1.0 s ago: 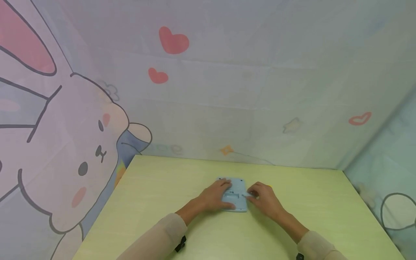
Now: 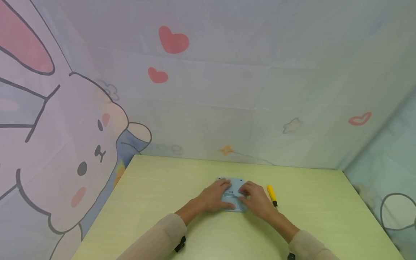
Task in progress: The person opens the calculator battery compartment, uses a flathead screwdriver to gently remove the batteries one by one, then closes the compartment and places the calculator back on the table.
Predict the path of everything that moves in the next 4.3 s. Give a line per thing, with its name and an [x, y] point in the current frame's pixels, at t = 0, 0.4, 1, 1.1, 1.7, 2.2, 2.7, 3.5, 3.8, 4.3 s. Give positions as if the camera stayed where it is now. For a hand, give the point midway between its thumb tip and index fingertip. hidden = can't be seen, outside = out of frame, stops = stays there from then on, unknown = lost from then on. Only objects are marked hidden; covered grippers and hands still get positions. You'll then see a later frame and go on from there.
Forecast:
light blue battery cover: [237, 195] [234, 195] [232, 195] [232, 195] [230, 194] [229, 194] [229, 194] [228, 194] [227, 194] hidden

